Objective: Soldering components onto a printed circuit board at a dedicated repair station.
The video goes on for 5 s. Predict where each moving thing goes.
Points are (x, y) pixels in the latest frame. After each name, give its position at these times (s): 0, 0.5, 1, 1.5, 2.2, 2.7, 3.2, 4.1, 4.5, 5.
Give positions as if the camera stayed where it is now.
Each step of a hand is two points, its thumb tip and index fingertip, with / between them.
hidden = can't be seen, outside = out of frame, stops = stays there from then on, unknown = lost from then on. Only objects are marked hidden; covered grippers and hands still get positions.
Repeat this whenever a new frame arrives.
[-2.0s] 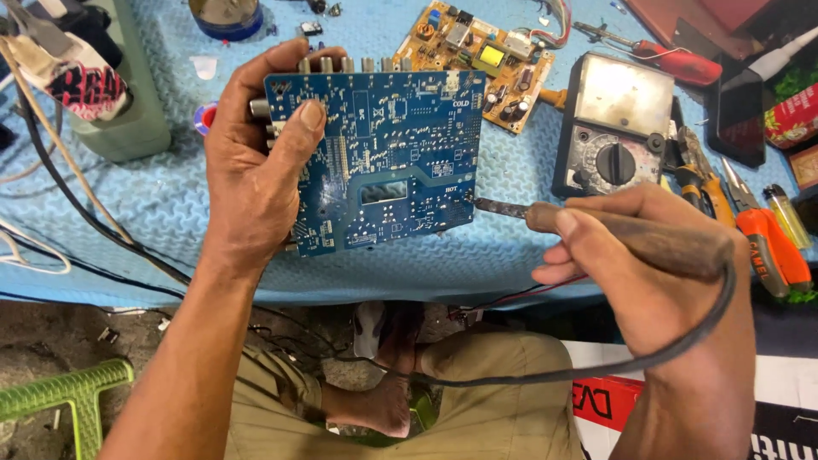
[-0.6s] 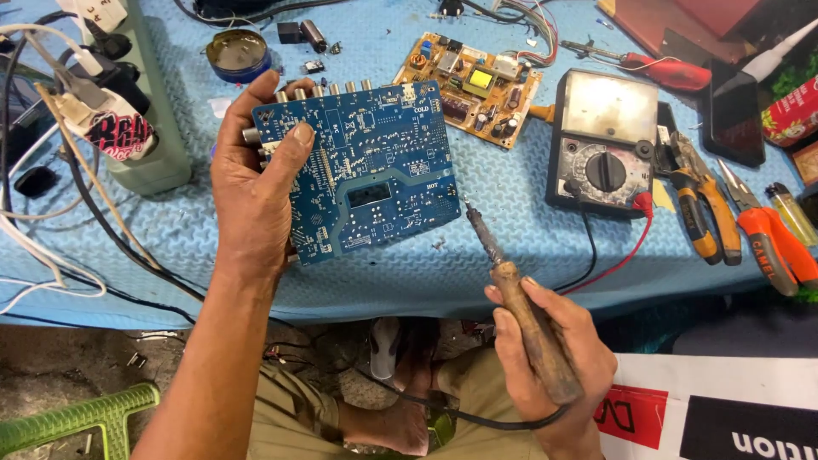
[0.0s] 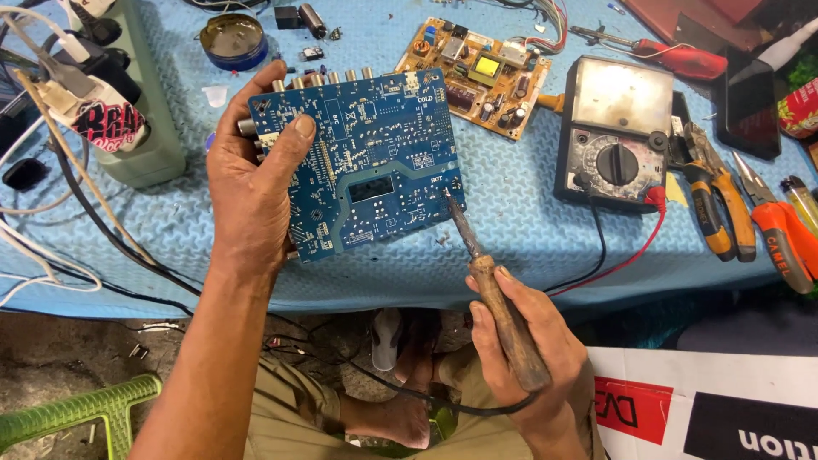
wooden-handled soldering iron: (498, 296) (476, 292) (473, 294) (476, 293) (479, 296) (463, 298) (470, 287) (464, 307) (451, 298) (488, 307)
left hand: (305, 127)/(275, 70) (307, 124)/(279, 71) (305, 125)/(277, 72) (306, 124)/(276, 72) (304, 120)/(284, 74) (302, 124)/(287, 83) (301, 126)/(283, 90) stops
right hand: (480, 311)/(499, 282) (455, 307)/(477, 283) (454, 308)/(475, 285) (458, 309)/(478, 285) (463, 310)/(477, 288) (443, 308)/(464, 292) (449, 294)/(469, 284) (444, 316)/(467, 297) (438, 303)/(464, 288) (466, 319)/(493, 302)

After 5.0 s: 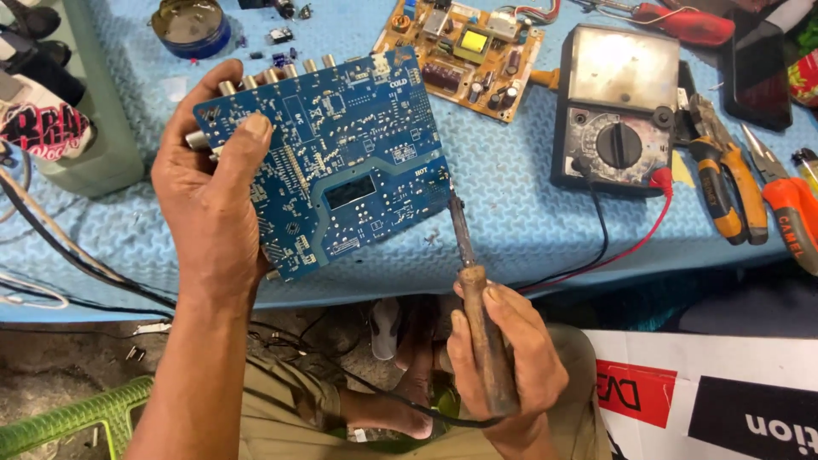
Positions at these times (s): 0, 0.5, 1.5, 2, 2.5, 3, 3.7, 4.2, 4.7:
blue circuit board: (330, 158) (331, 156) (368, 286) (348, 280) (348, 279) (347, 280) (342, 282) (356, 267) (392, 270)
wooden-handled soldering iron: (481, 307) (466, 305) (629, 338) (541, 320) (500, 316) (470, 306) (550, 342) (561, 352) (544, 367)
left hand: (257, 122)/(231, 73) (258, 122)/(233, 71) (298, 431)/(351, 349) (290, 356)/(347, 312) (294, 368)/(349, 309) (286, 376)/(348, 309) (285, 358)/(347, 314) (301, 380)/(346, 319) (356, 361)/(340, 320)
right hand: (458, 320)/(485, 302) (447, 322)/(471, 302) (614, 353)/(639, 316) (521, 334)/(535, 294) (474, 334)/(491, 290) (444, 327)/(460, 296) (513, 359)/(544, 326) (515, 373)/(548, 339) (452, 412)/(524, 386)

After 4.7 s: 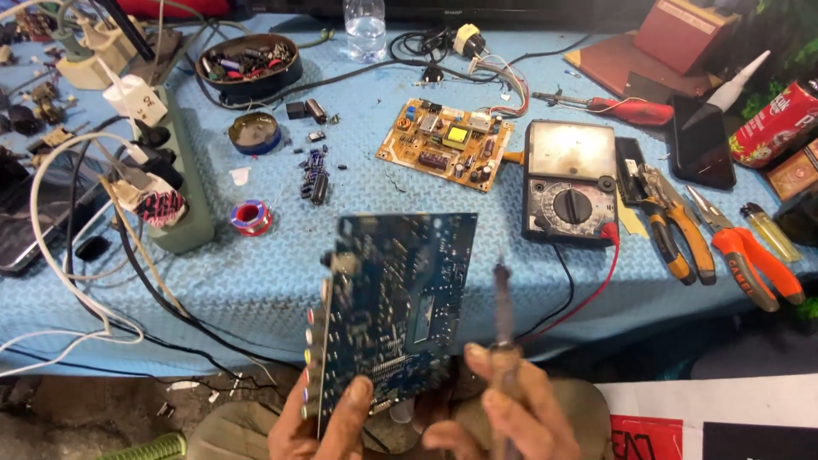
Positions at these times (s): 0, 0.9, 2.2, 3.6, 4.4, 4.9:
blue circuit board: (394, 310) (475, 287) (399, 372) (393, 226) (386, 224) (383, 221)
wooden-handled soldering iron: (507, 381) (579, 384) (542, 423) (454, 251) (444, 213) (449, 205)
left hand: (364, 383)/(353, 351) (457, 416)/(447, 323) (390, 252)/(403, 239) (361, 168)/(373, 152) (357, 156)/(373, 151) (355, 153)/(371, 146)
right hand: (439, 425)/(486, 390) (519, 372)/(560, 369) (534, 452)/(499, 420) (445, 267)/(460, 243) (439, 230)/(452, 202) (443, 224)/(451, 196)

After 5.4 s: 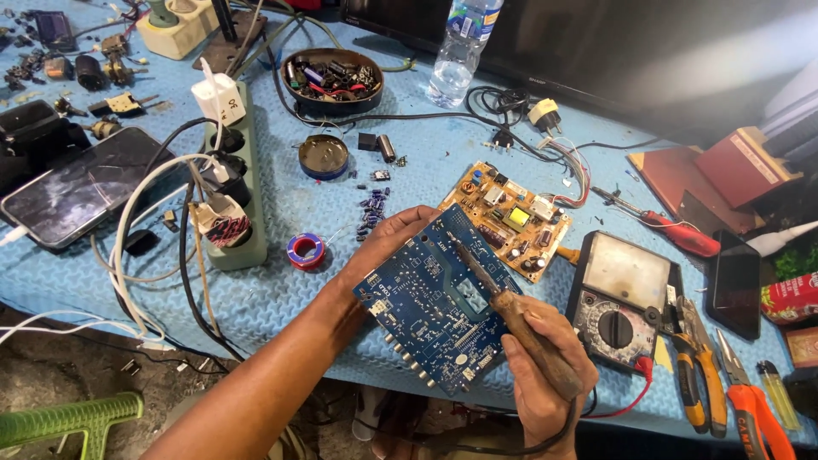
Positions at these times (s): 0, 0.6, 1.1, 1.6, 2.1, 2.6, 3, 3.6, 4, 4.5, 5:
left hand: (430, 221)/(446, 220) (429, 221)/(443, 216) (427, 221)/(443, 220) (423, 222)/(444, 221) (422, 223)/(444, 225) (426, 223)/(440, 232) (425, 228)/(447, 230) (432, 254)/(443, 231) (426, 256)/(437, 222) (432, 246)/(443, 226) (425, 252)/(428, 213)

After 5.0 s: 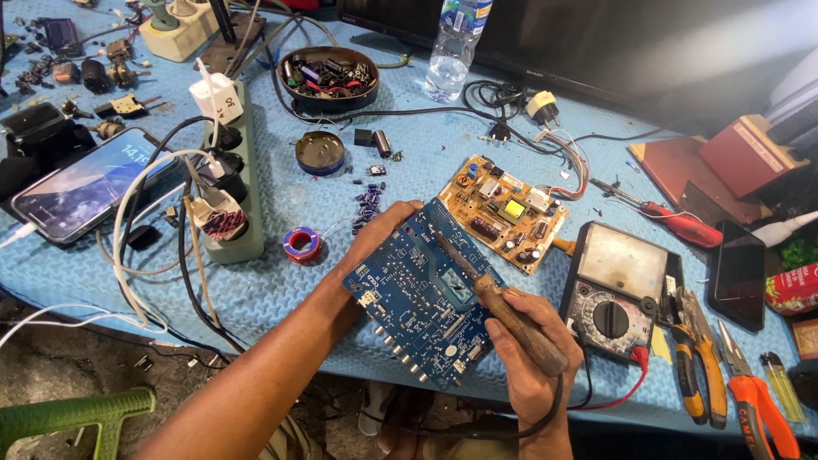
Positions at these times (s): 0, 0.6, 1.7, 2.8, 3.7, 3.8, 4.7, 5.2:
left hand: (421, 246)/(424, 207) (423, 250)/(425, 206) (420, 247)/(421, 202) (420, 237)/(424, 202) (419, 236)/(424, 200) (417, 226)/(427, 200) (417, 213)/(431, 208) (396, 186)/(438, 215)

